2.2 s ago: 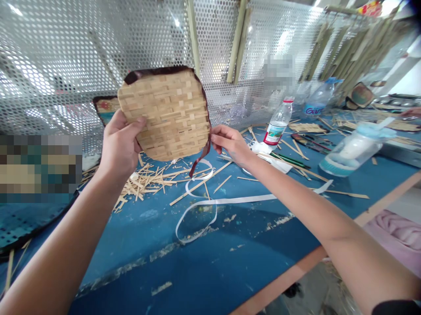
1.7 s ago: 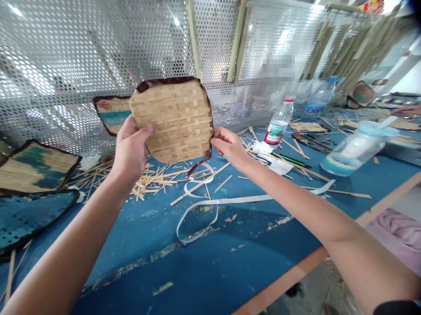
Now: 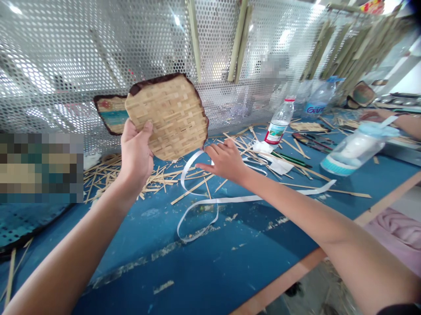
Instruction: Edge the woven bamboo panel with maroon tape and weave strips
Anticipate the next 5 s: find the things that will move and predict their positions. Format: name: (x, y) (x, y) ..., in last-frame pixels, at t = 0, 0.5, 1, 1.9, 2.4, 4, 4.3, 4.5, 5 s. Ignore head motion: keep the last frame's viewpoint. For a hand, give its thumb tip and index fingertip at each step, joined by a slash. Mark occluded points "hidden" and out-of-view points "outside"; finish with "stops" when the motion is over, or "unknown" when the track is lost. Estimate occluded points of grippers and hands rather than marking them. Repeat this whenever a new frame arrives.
woven bamboo panel: (168, 117) (167, 107) (172, 111) (187, 125) (167, 105) (75, 38) (66, 31) (127, 52) (152, 62)
maroon edging tape: (206, 140) (211, 132) (214, 133) (223, 128) (209, 120) (172, 82) (170, 79) (203, 100) (221, 120)
white tape backing strip: (207, 201) (208, 200) (208, 200) (208, 200) (208, 200) (207, 199) (211, 197) (217, 186) (217, 186)
left hand: (154, 122)/(145, 117) (152, 120)/(140, 112) (157, 122)/(146, 115) (173, 138)/(171, 131) (155, 127)/(150, 121) (91, 98)/(64, 79) (89, 96)/(62, 74) (122, 109)/(106, 86) (141, 114)/(130, 91)
right hand: (199, 162)/(206, 153) (213, 131)/(213, 135) (214, 134)/(216, 137) (223, 128)/(224, 132) (216, 134)/(212, 135) (250, 164)/(247, 165) (248, 151)/(244, 149) (221, 133)/(216, 125) (216, 126)/(223, 128)

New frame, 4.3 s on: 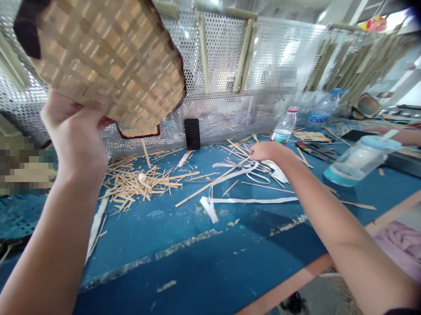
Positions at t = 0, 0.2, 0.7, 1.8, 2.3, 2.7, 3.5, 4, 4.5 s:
woven bamboo panel: (105, 57) (150, 72) (171, 80) (182, 103) (185, 107) (183, 102) (189, 102) (191, 105) (192, 105)
maroon edging tape: (184, 93) (212, 111) (227, 129) (225, 134) (215, 142) (224, 128) (235, 123) stops
white tape backing strip: (214, 201) (221, 189) stops
left hand: (116, 106)/(97, 89) (142, 117)/(130, 98) (158, 123)/(150, 103) (168, 127)/(164, 120) (173, 131)/(168, 125) (172, 129)/(166, 122) (179, 132)/(174, 126) (181, 132)/(176, 126) (182, 133)/(175, 127)
right hand: (251, 158)/(247, 156) (226, 140)/(222, 132) (222, 134)/(228, 136) (220, 140)/(224, 144) (208, 151)/(215, 149) (226, 130)/(225, 136) (237, 124)/(237, 126) (238, 117)/(237, 121) (237, 121)/(237, 122)

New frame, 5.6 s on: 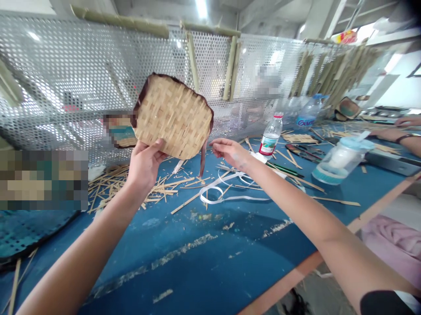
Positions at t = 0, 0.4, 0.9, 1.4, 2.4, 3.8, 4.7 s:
maroon edging tape: (209, 136) (212, 139) (213, 140) (212, 143) (216, 143) (208, 151) (203, 147)
right hand: (213, 147)/(212, 146) (209, 144)/(211, 147) (210, 146)/(207, 144) (211, 147)/(214, 150) (215, 145)/(215, 144) (206, 153)/(208, 155) (206, 163)/(210, 165)

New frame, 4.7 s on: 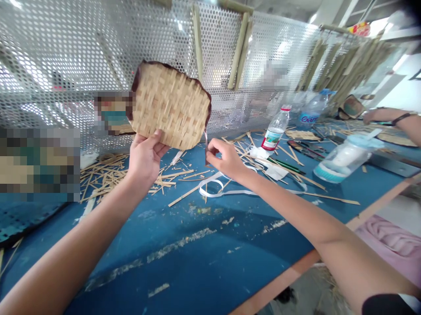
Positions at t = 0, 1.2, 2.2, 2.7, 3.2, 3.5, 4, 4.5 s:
woven bamboo panel: (170, 105) (174, 107) (181, 105) (183, 105) (175, 100) (177, 104) (174, 108) (175, 109)
maroon edging tape: (206, 136) (206, 139) (211, 140) (213, 139) (206, 145) stops
left hand: (161, 130)/(155, 128) (166, 133)/(158, 128) (171, 135)/(165, 132) (172, 136)/(168, 132) (169, 131)/(161, 129) (171, 134)/(165, 131) stops
right hand: (207, 155)/(212, 157) (205, 161)/(207, 164) (209, 142)/(211, 144) (212, 140)/(215, 143) (199, 151)/(207, 156) (203, 152)/(207, 156) (195, 161)/(201, 161) (205, 145)/(206, 149)

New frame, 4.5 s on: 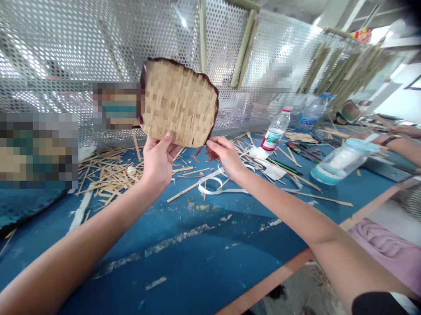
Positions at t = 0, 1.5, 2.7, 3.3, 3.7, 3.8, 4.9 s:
woven bamboo panel: (178, 103) (184, 124) (178, 121) (188, 121) (189, 118) (188, 118) (186, 114)
maroon edging tape: (207, 141) (219, 132) (210, 126) (221, 131) stops
left hand: (173, 132)/(168, 128) (174, 140)/(173, 141) (171, 137)/(169, 139) (177, 138)/(175, 139) (178, 137)/(177, 139) (177, 137)/(177, 139) (173, 133)/(171, 135)
right hand: (207, 142)/(208, 146) (220, 136)/(221, 138) (210, 153)/(212, 157) (218, 133)/(219, 136) (222, 132)/(221, 133) (222, 132)/(221, 132) (218, 136)/(215, 133)

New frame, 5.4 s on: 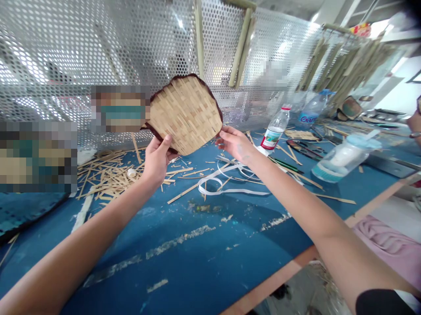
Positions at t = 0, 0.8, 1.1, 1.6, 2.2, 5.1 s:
woven bamboo panel: (185, 115) (184, 119) (184, 119) (186, 126) (186, 127) (174, 153)
maroon edging tape: (220, 132) (218, 134) (219, 135) (219, 138) (218, 136) (192, 164)
light blue cup with straw: (343, 157) (343, 157) (343, 157) (343, 157) (343, 157) (295, 272)
left hand: (172, 135)/(170, 136) (173, 136)/(172, 138) (172, 138)/(171, 139) (175, 139)/(174, 140) (176, 141)/(175, 142) (159, 136)/(158, 145)
right hand: (220, 133)/(218, 132) (215, 137)/(217, 140) (219, 140)/(221, 142) (220, 145)/(222, 146) (215, 144)/(217, 147) (296, 285)/(287, 226)

